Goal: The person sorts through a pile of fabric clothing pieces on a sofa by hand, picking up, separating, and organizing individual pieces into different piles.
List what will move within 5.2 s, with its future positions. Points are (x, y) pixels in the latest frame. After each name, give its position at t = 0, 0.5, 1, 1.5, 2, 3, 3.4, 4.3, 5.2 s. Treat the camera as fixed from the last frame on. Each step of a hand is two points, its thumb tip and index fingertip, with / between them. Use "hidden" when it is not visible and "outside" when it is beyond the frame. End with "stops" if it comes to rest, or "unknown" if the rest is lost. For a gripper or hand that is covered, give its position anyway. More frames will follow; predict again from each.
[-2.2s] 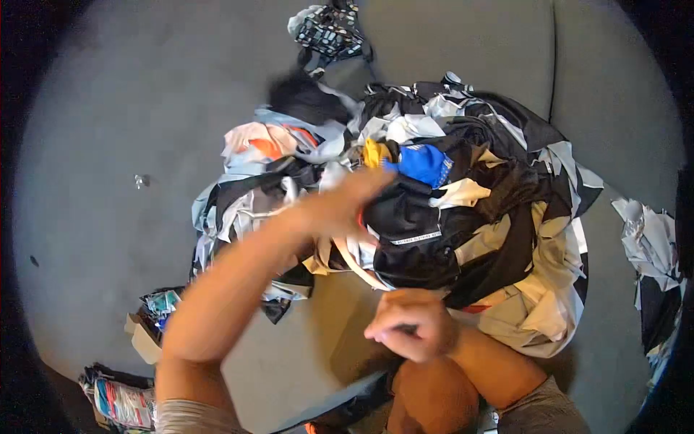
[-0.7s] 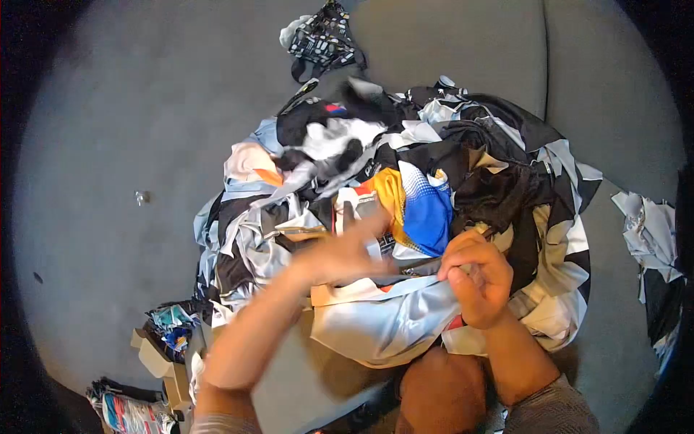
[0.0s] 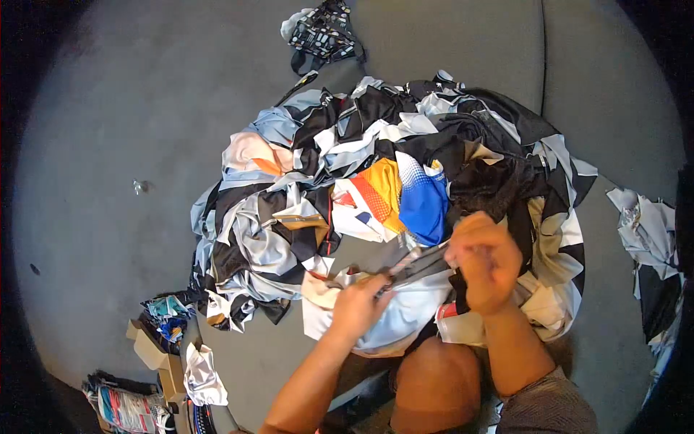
blue, yellow and red jersey panel: (393, 201) (393, 201) (393, 201) (407, 250) (220, 172) (241, 204) stops
pale blue and gray fabric piece: (380, 304) (354, 310) (266, 139) (306, 150) (306, 150) hidden hidden hidden hidden
light gray and black fabric panel: hidden hidden hidden (377, 204) (324, 242) (306, 236) stops
white and black fabric piece with lettered trim: hidden hidden hidden hidden (438, 215) (372, 237) (407, 256) (451, 135) hidden
left hand: (391, 303)/(385, 284) (331, 315)/(331, 293) (278, 153)/(255, 143) (410, 276)/(416, 253) (209, 153)/(203, 140) (340, 253)/(343, 239) (481, 312)/(477, 261) (412, 118)/(429, 107) (479, 148)/(481, 144)
right hand: (452, 255)/(451, 245) (495, 228)/(497, 220) (479, 221)/(473, 211) (486, 208)/(478, 197) (511, 216)/(504, 197) (501, 216)/(503, 190) (500, 226)/(506, 191) (660, 300)/(657, 307) (613, 232)/(620, 209)

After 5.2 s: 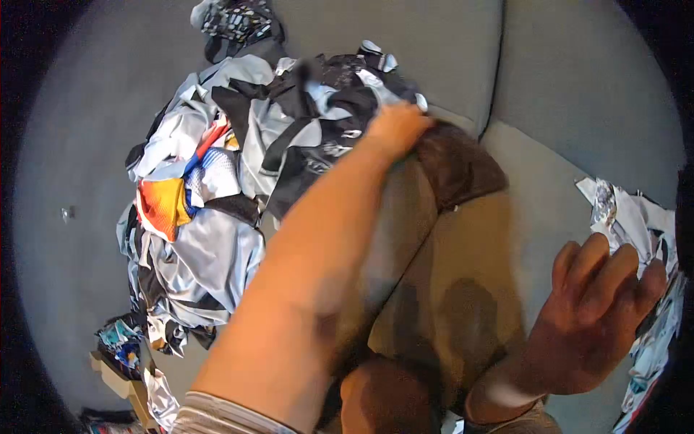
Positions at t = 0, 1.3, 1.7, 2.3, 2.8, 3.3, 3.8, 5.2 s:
left hand: (413, 131)/(415, 126) (243, 328)/(227, 316) (240, 328)/(228, 320) (281, 320)/(274, 309) (361, 110)/(355, 105) (198, 206)/(187, 185) (192, 321)/(167, 315) outside
right hand: (621, 305)/(643, 273) (464, 216)/(467, 191) (457, 207)/(458, 181) (447, 217)/(453, 196) (507, 200)/(509, 189) (479, 208)/(482, 192) (461, 206)/(463, 188) (253, 226)/(249, 189)

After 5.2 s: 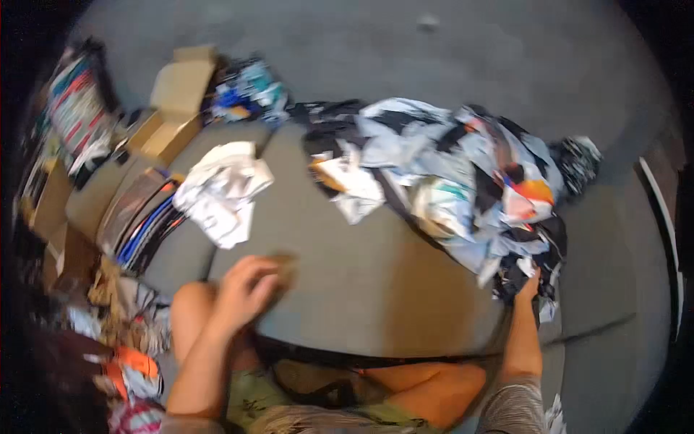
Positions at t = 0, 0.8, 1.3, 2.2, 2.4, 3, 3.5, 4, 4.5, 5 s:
white fabric piece: (223, 192) (223, 192) (226, 185) (227, 144) stops
black and white jersey panel: (523, 277) (355, 276) (371, 285) (376, 268) (416, 254) (343, 259) (341, 268) (310, 225) (321, 228) (301, 213)
black fabric piece with orange stripes: hidden hidden hidden hidden (447, 214) (387, 196) (406, 222) (406, 222) (456, 236) (432, 231)
left hand: (269, 283)/(273, 274) (209, 220)/(206, 195) (220, 201)/(210, 172) (244, 158)/(242, 148) (291, 189)/(297, 168) (258, 193)/(262, 209) (275, 206)/(259, 208) (250, 171)/(254, 172) (294, 246)/(305, 213) (277, 197)/(284, 187)
right hand: (519, 273)/(535, 262) (390, 269)/(384, 248) (396, 275)/(391, 257) (396, 255)/(396, 239) (431, 229)/(423, 229) (466, 217)/(455, 223) (454, 235)/(474, 209) (429, 249)/(437, 224) (496, 235)/(504, 224) (431, 271)/(445, 233)

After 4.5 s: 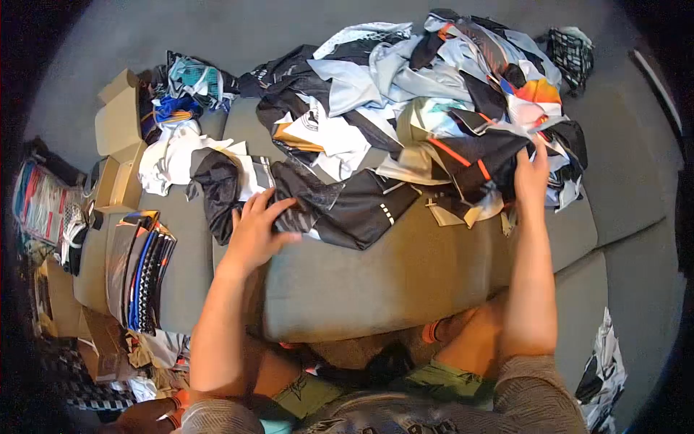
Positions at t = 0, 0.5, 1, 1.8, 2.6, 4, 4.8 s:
black and white jersey panel: (309, 204) (279, 198) (281, 222) (294, 225) (267, 210) stops
black fabric piece with orange stripes: (472, 165) (441, 166) (411, 190) (440, 200) (384, 232) (317, 226) (317, 226)
left hand: (287, 237)/(283, 194) (244, 193)/(248, 177) (247, 210)/(262, 179) (265, 185)/(261, 165) (306, 216)/(310, 206) (330, 251)/(348, 221) (334, 247)/(346, 217)
right hand: (517, 152)/(521, 136) (453, 212)/(456, 162) (409, 192)/(412, 178) (379, 242)/(367, 194) (522, 186)/(527, 164) (544, 177)/(559, 182) (437, 182)/(439, 185)

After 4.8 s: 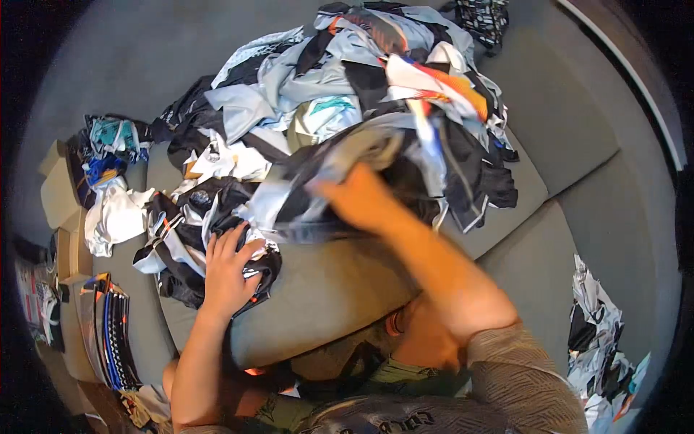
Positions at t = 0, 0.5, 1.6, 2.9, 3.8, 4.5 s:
blue, yellow and red jersey panel: (439, 89) (439, 89) (422, 95) (294, 176) (476, 164) (413, 202)
flag-print fabric piece with yellow sun: hidden hidden hidden (193, 223) (185, 249) (92, 259)
black and gray fabric panel: (342, 174) (322, 196) (322, 196) hidden hidden hidden
left hand: (254, 272)/(255, 241) (258, 273)/(253, 236) (163, 242)/(140, 218) (252, 273)/(252, 242) (125, 237)/(128, 233) (87, 280)/(83, 251)
right hand: (322, 186)/(329, 188) (402, 153)/(399, 128) (421, 130)/(421, 118) (365, 139)/(370, 122) (555, 133)/(552, 122) (412, 158)/(430, 101)

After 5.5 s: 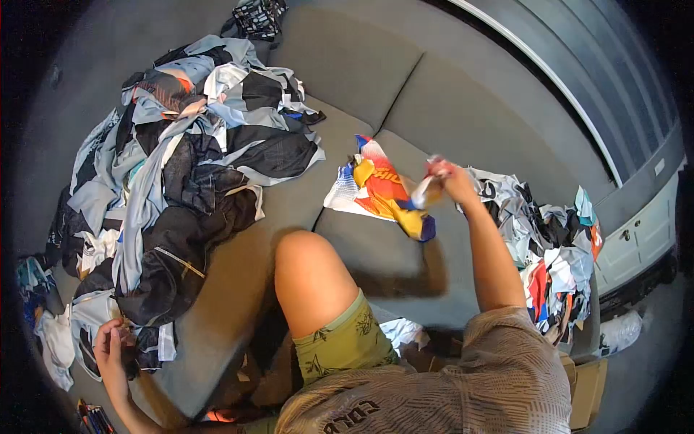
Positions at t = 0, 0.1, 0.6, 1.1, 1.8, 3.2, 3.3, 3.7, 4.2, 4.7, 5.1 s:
blue, yellow and red jersey panel: (377, 191) (377, 191) (370, 189) (450, 100) (362, 168) stops
flag-print fabric piece with yellow sun: (432, 182) (455, 163) (386, 179) (516, 64) (416, 190) hidden hidden hidden hidden hidden hidden
large red, blue and yellow jersey panel: hidden hidden hidden hidden hidden (146, 21) outside (394, 32) (389, 123) (350, 145) (419, 150)
left hand: (115, 330)/(121, 325) (113, 329)/(119, 324) (113, 331)/(121, 327) (111, 329)/(118, 326) (97, 339)/(99, 334) (99, 345)/(98, 341) (100, 344)/(98, 338) (113, 340)/(113, 334) (121, 340)/(120, 335) stops
right hand: (442, 172)/(433, 162) (462, 151)/(457, 144) (402, 196)/(407, 189) (533, 70)/(534, 67) (418, 179)/(412, 158) unknown

